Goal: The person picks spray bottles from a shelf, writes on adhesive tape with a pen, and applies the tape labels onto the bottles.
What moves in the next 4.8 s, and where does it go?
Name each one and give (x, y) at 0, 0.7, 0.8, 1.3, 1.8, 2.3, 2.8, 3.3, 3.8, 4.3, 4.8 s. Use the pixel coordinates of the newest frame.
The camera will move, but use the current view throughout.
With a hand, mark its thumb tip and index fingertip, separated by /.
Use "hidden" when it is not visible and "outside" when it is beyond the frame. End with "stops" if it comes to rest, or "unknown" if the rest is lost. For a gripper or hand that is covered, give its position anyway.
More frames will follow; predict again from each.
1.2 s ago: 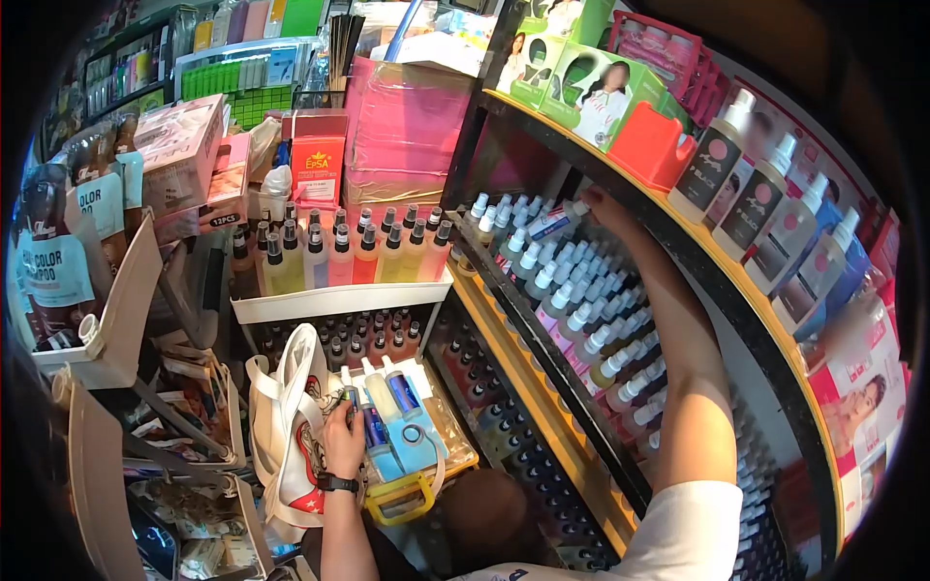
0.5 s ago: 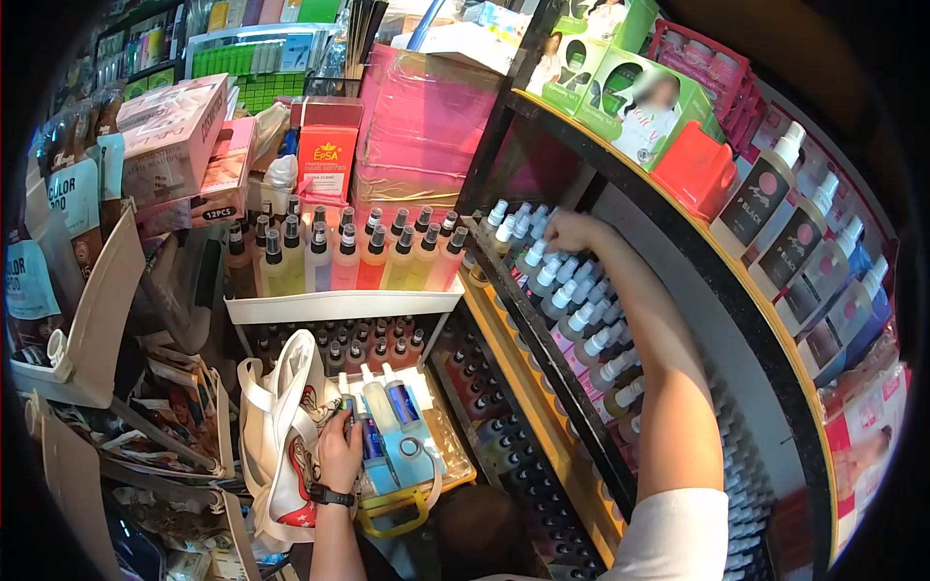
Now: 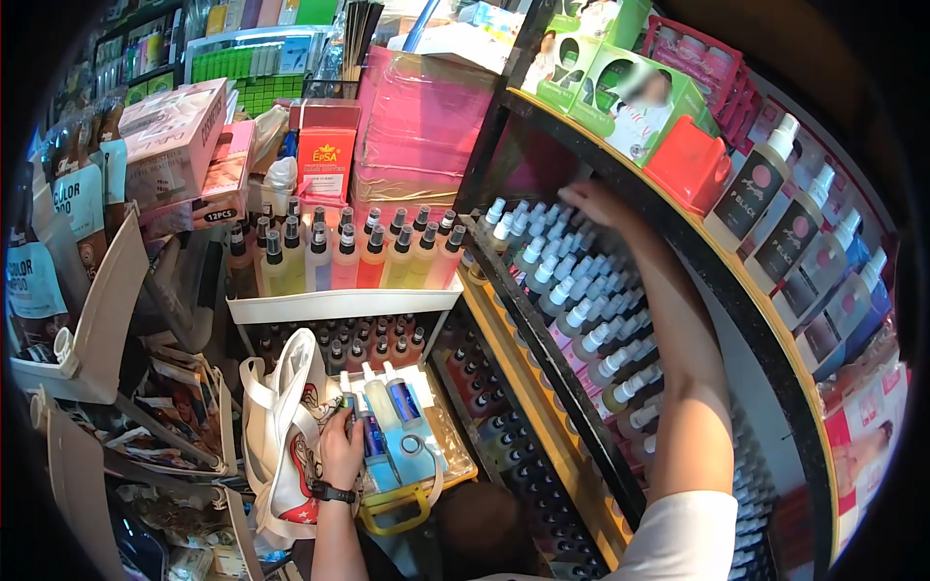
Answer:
spray bottle with light blue label: hidden hidden hidden hidden hidden hidden (576, 230) (591, 191) (492, 250) (394, 443) (417, 435)
clear spray bottle with grey label: hidden hidden hidden hidden hidden hidden hidden (592, 207) (481, 275) (377, 462) (307, 412)
left hand: (358, 423)/(348, 411) (362, 420)/(355, 407) (364, 420)/(357, 408) (360, 422)/(354, 409) (361, 423)/(355, 410) (364, 423)/(357, 411) (366, 425)/(358, 411) (360, 422)/(352, 410) (356, 424)/(358, 412) (345, 448)/(374, 444) (292, 434)/(307, 423)
right hand: (561, 202)/(569, 202) (583, 206)/(580, 196) (567, 205)/(562, 193) (570, 243)/(568, 230) (568, 259)/(567, 244) (561, 257)/(569, 245) (596, 199)/(595, 191) (636, 192)/(629, 185) (542, 232)/(525, 229) (412, 398)/(401, 396) (424, 395)/(420, 396)

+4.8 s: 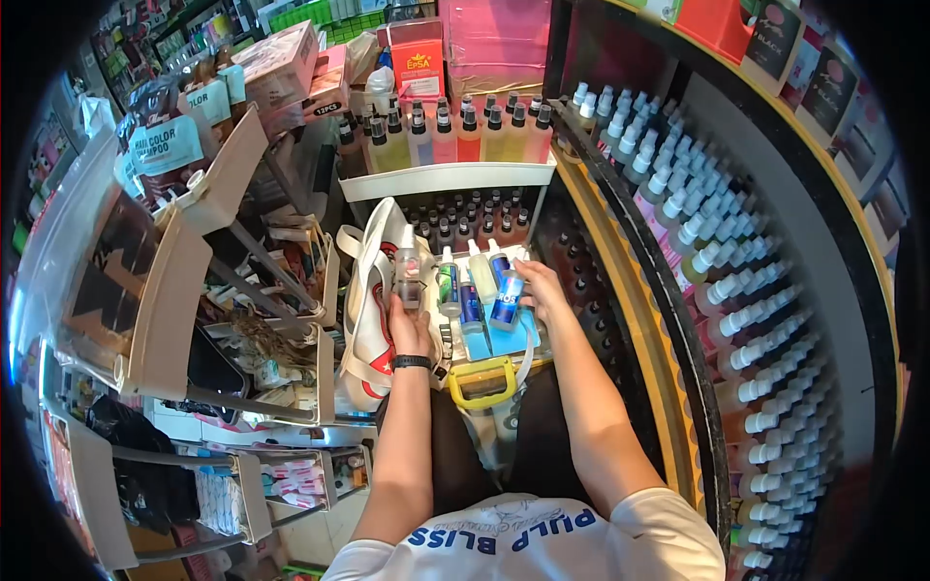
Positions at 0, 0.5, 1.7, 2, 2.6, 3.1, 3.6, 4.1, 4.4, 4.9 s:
spray bottle with light blue label: (507, 298) (472, 281) (466, 280) stops
clear spray bottle with grey label: (408, 275) (415, 277) (436, 277) stops
left hand: (392, 295)/(408, 287) (397, 298)/(417, 295) (433, 304)/(419, 308) (455, 305)/(435, 299) (483, 328)/(483, 286) (484, 328)/(482, 282) (489, 330)/(475, 281) (494, 326)/(474, 283) (493, 323)/(473, 282) (493, 318)/(471, 281)
right hand: (518, 261)/(516, 265) (459, 252)/(468, 256) (461, 310)/(483, 292) (495, 281)/(513, 264) (489, 291)/(523, 266) (495, 279)/(520, 267) (499, 278)/(523, 270) (512, 275)/(521, 267) stops

